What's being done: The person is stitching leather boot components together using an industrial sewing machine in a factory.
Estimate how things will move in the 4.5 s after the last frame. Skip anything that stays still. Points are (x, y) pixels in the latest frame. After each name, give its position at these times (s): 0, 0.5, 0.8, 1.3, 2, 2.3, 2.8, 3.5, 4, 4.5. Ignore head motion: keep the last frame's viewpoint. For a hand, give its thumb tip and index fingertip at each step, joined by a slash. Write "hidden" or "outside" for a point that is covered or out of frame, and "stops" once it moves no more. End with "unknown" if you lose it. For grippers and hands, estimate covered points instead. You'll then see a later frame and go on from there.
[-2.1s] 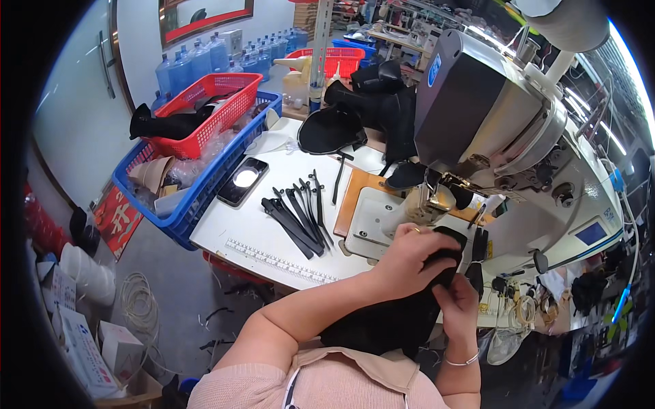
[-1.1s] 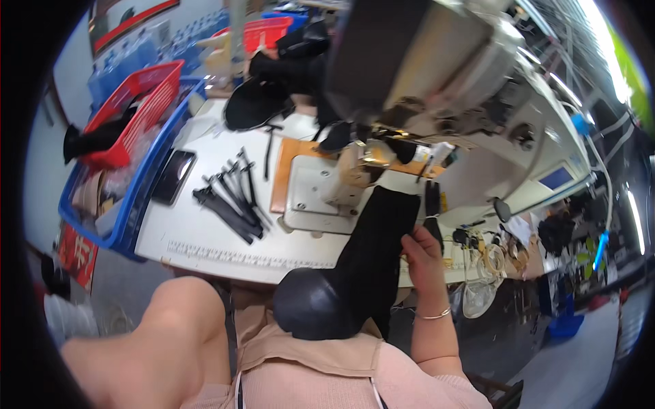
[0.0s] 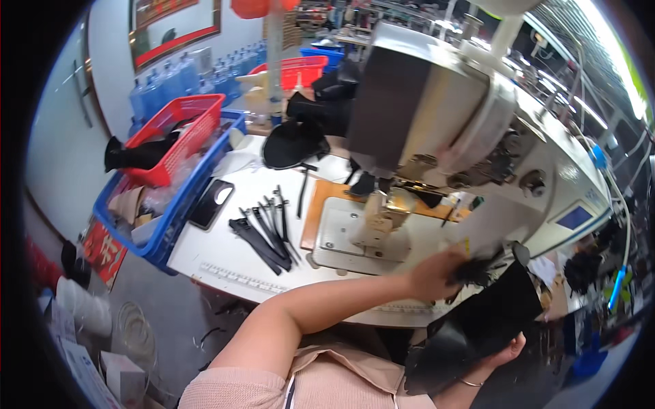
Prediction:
black leather boot upper: (476, 325) (414, 306) (417, 318) (420, 312) (411, 308) (412, 281) (407, 279) (415, 298) (352, 302) (291, 286)
tied bundle of black straps: (473, 270) (370, 273) (397, 273) (284, 238) (281, 152) (332, 248) (335, 238) (245, 172) stops
single black strap: hidden hidden hidden hidden hidden hidden (360, 273) (391, 257) (316, 230) (331, 232)
left hand: (456, 285)/(462, 261) (377, 295)/(374, 269) (401, 307)/(398, 267) (311, 258)/(306, 242) (279, 188)/(270, 150) (346, 254)/(342, 232) (340, 238)/(335, 231) (311, 204)/(317, 177) (310, 225)/(333, 213) (322, 234)/(318, 230)
right hand: (518, 332)/(514, 311) (419, 282)/(420, 274) (394, 294)/(408, 287) (427, 279)/(432, 276) (412, 283)/(419, 269) (366, 300)/(382, 294) (372, 294)/(381, 299) (400, 293)/(409, 294) (376, 295)/(406, 264) (336, 243)/(335, 235)

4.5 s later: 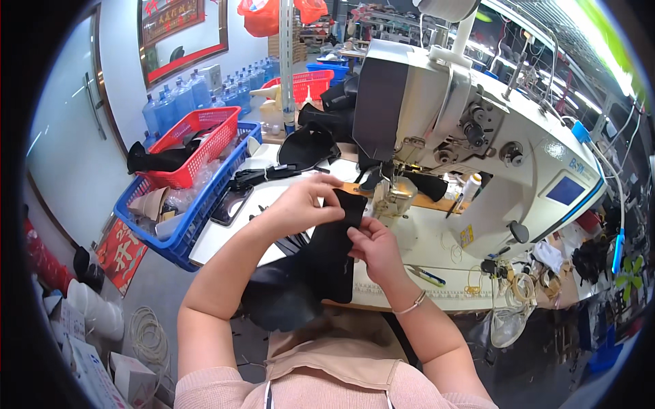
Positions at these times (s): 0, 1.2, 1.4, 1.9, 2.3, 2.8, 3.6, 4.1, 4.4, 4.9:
black leather boot upper: (312, 266) (322, 269) (322, 269) (321, 272) (322, 269) (339, 260) (346, 252) (343, 253) (343, 256) (350, 264)
single black strap: (348, 217) (347, 236) (346, 236) (345, 237) (348, 228) (363, 210) hidden hidden hidden (375, 213)
left hand: (340, 216)/(337, 214) (341, 234)/(333, 233) (341, 235)/(333, 234) (340, 236)/(333, 237) (348, 243)/(348, 217) (367, 214)/(367, 216) (383, 198)/(396, 166) (383, 198)/(397, 167) (382, 198)/(395, 174) (379, 215)/(379, 206)
right hand: (353, 228)/(351, 222) (355, 241)/(352, 234) (356, 241)/(353, 235) (356, 243)/(353, 241) (360, 244)/(359, 243) (378, 222)/(375, 225) (392, 210)/(386, 217) (391, 211)/(386, 217) (390, 212)/(385, 217) (385, 224)/(382, 225)

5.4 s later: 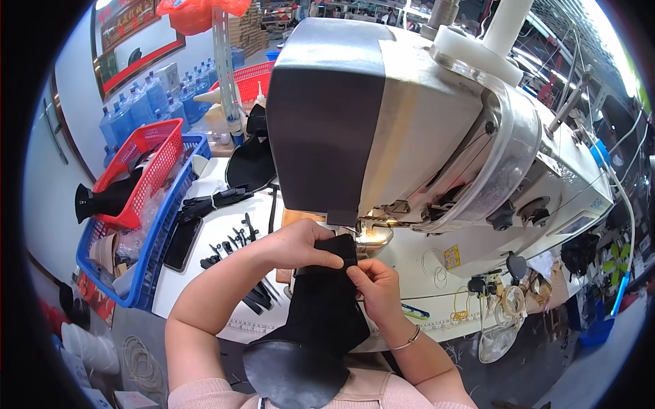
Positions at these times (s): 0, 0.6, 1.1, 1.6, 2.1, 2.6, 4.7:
black leather boot upper: (317, 322) (317, 322) (318, 324) (310, 319) (308, 311) (306, 313) hidden
left hand: (341, 263)/(336, 252) (336, 265)/(335, 254) (336, 266)/(335, 258) (340, 250)/(345, 240) (348, 238)/(362, 192) (350, 235)/(364, 197) unknown
right hand: (350, 269)/(347, 269) (348, 271)/(346, 270) (349, 268)/(347, 272) (352, 261)/(348, 264) (358, 251)/(353, 253) (357, 253)/(354, 254) (608, 202)/(602, 196)

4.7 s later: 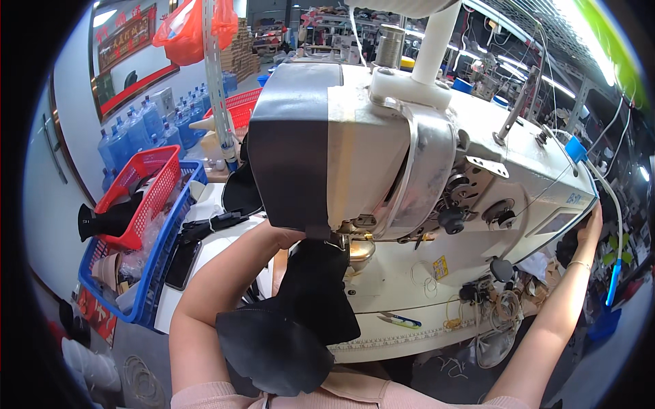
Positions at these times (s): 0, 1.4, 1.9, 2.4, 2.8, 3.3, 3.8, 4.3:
right hand: (598, 198)/(591, 192) (503, 268)/(501, 270) (529, 261)/(525, 257) (595, 199)/(590, 192) (595, 205)/(591, 196) (569, 242)/(561, 233) (551, 271)/(551, 264) (393, 331)/(395, 320)

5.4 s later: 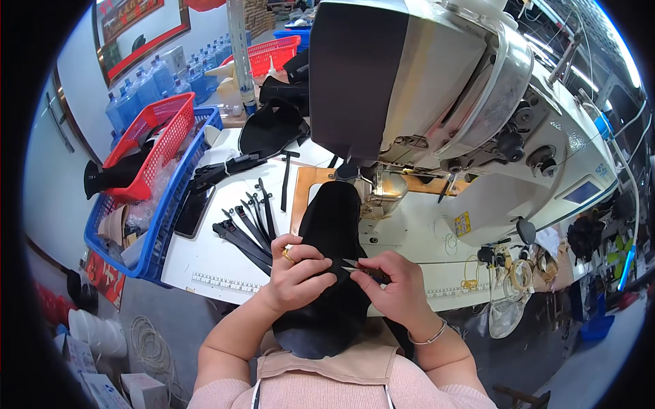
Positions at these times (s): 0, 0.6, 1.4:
black leather boot upper: (330, 268) (330, 266) (344, 293)
left hand: (324, 276)/(329, 276) (321, 275)/(330, 275) (359, 324)/(375, 324)
right hand: (359, 275)/(367, 265) (357, 275)/(367, 265) (359, 296)/(357, 283)

